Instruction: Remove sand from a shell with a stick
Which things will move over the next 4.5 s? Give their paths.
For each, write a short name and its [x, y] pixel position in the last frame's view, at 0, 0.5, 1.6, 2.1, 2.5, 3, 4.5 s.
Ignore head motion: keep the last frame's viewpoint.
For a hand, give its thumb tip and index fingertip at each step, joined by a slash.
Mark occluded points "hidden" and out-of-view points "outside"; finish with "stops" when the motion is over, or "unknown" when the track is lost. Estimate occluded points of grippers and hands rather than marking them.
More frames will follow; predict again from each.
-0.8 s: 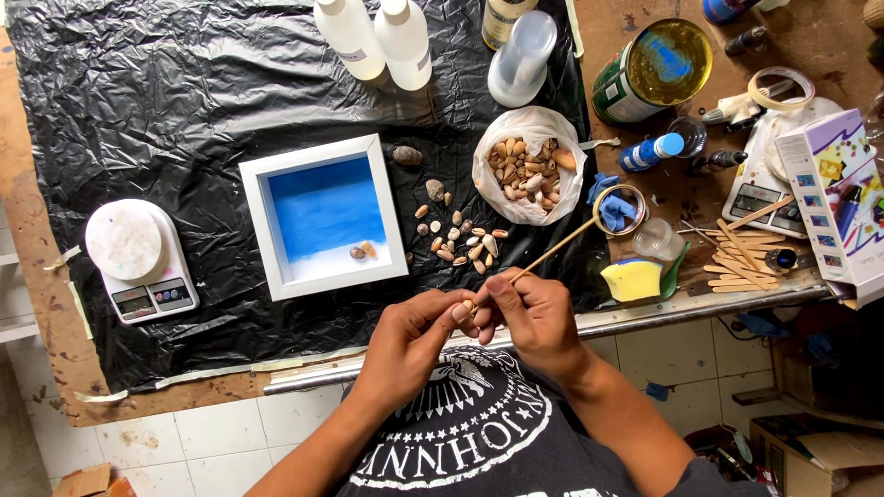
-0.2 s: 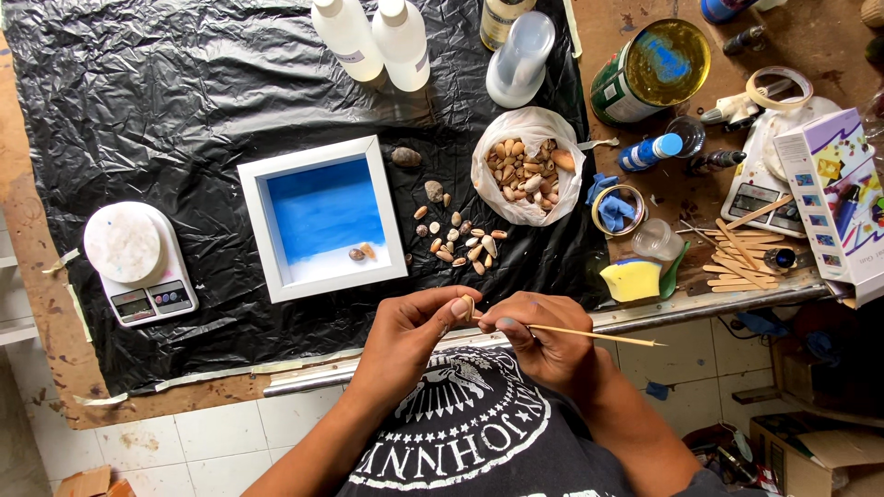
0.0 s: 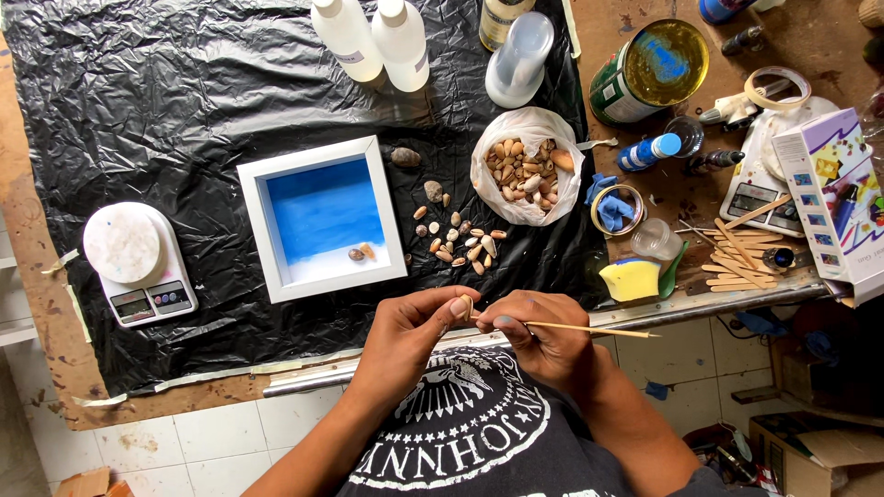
thin wooden skewer: [564, 327] [560, 341] [550, 338] [566, 334] [541, 309] [490, 242] hidden
left hand: [464, 302]/[477, 292] [468, 301]/[481, 296] [461, 300]/[476, 296] [457, 310]/[463, 295] [457, 314]/[467, 298] [463, 310]/[481, 297] [438, 287]/[435, 288]
right hand: [503, 319]/[485, 320] [490, 334]/[479, 321] [481, 315]/[474, 307] [495, 317]/[491, 306] [473, 310]/[472, 305] [466, 296]/[476, 317] [540, 211]/[535, 201]

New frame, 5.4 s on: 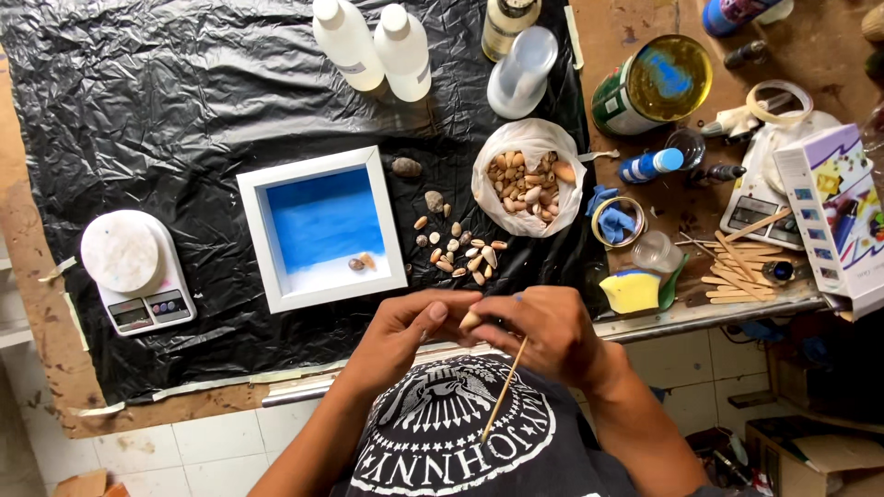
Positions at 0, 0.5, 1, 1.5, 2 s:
thin wooden skewer: [506, 387] [664, 397] [601, 429] [542, 396] [543, 387]
elongated cream shell: [471, 320] [460, 343] [465, 357] [464, 331] [463, 331]
left hand: [447, 303]/[474, 290] [454, 343]/[482, 336] [458, 364]/[475, 342] [457, 334]/[480, 323] [462, 339]/[481, 327]
right hand: [470, 325]/[473, 303] [580, 367]/[512, 343] [510, 399]/[497, 377] [488, 371]/[476, 351] [501, 359]/[497, 345]

